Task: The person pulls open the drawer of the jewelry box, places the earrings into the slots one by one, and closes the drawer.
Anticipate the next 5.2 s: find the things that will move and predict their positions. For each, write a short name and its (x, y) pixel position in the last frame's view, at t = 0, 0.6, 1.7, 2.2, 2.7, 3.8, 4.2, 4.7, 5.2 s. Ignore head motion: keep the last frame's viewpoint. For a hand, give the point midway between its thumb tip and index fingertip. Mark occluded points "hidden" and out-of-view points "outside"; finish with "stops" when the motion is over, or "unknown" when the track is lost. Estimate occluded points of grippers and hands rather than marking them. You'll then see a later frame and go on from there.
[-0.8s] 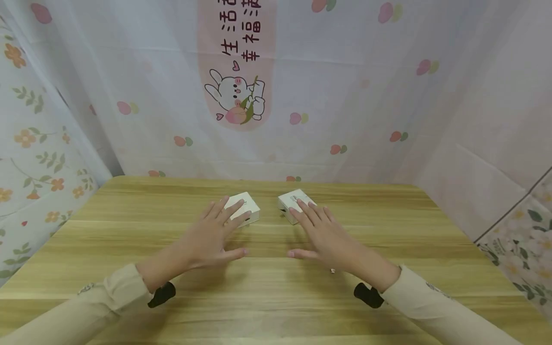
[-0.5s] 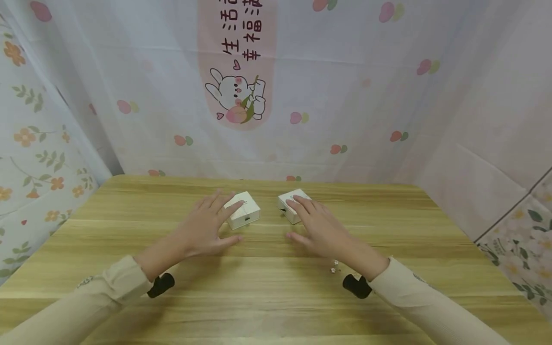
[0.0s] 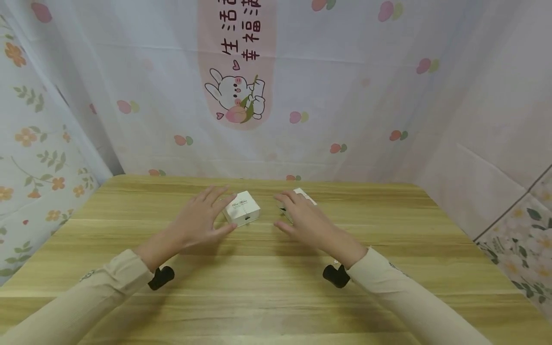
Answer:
white jewelry box sleeve: (242, 208) (242, 208) (241, 207) (242, 208) (242, 209) (247, 227) (248, 232) (249, 238) (250, 242)
white jewelry box drawer with black lining: (247, 218) (247, 218) (247, 218) (247, 218) (247, 220) (253, 240) (254, 246) (256, 252) (257, 257)
left hand: (237, 210) (236, 205) (235, 209) (235, 209) (235, 213) (239, 235) (239, 243) (239, 252) (240, 257)
right hand: (276, 210) (267, 209) (256, 211) (256, 210) (257, 215) (263, 232) (264, 238) (267, 245) (269, 248)

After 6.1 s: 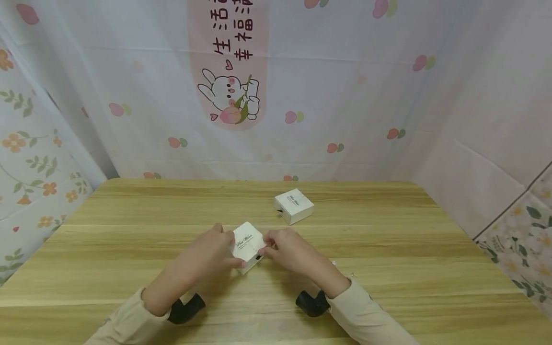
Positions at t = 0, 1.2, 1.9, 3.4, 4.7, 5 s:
white jewelry box sleeve: (246, 245) (243, 255) (234, 264) (229, 271) stops
left hand: (240, 260) (238, 259) (242, 267) (236, 273) stops
right hand: (264, 252) (254, 257) (246, 265) (245, 252) (253, 276) (253, 276)

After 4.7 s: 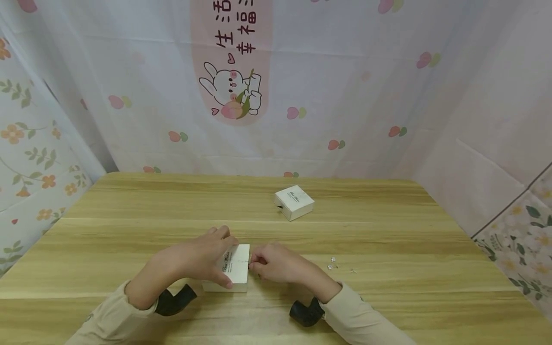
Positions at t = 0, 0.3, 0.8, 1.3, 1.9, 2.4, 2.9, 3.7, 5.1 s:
right hand: (253, 272) (253, 271) (257, 271) (261, 271) (267, 271) (270, 271) (265, 252) (250, 268) (255, 269)

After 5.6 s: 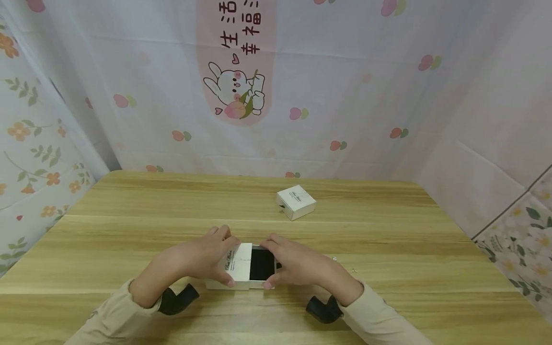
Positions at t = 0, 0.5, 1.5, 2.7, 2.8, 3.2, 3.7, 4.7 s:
white jewelry box drawer with black lining: (263, 265) (266, 265) (271, 267) stops
left hand: (240, 267) (240, 267) (239, 267) (249, 262) (255, 262) (267, 263) stops
right hand: (264, 267) (270, 266) (280, 267) stops

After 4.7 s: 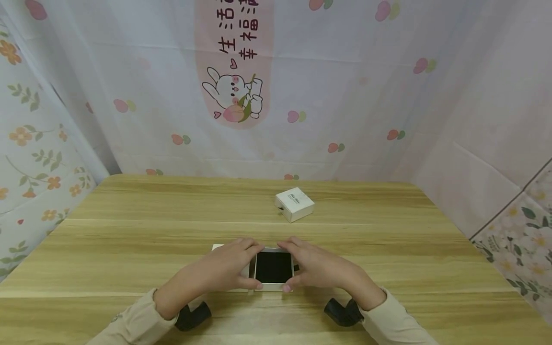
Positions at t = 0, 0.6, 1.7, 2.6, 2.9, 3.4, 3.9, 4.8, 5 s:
right hand: (282, 266) (296, 251) (344, 264) (340, 268) (339, 268) (340, 268) (341, 267) (328, 255) (321, 255)

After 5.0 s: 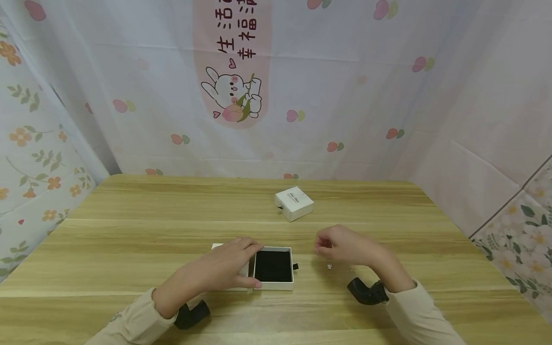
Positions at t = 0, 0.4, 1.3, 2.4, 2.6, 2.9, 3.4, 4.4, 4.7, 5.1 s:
small silver earring: (322, 256) (303, 254) (276, 257) (267, 258) stops
right hand: (321, 254) (306, 254) (279, 256) (270, 257) stops

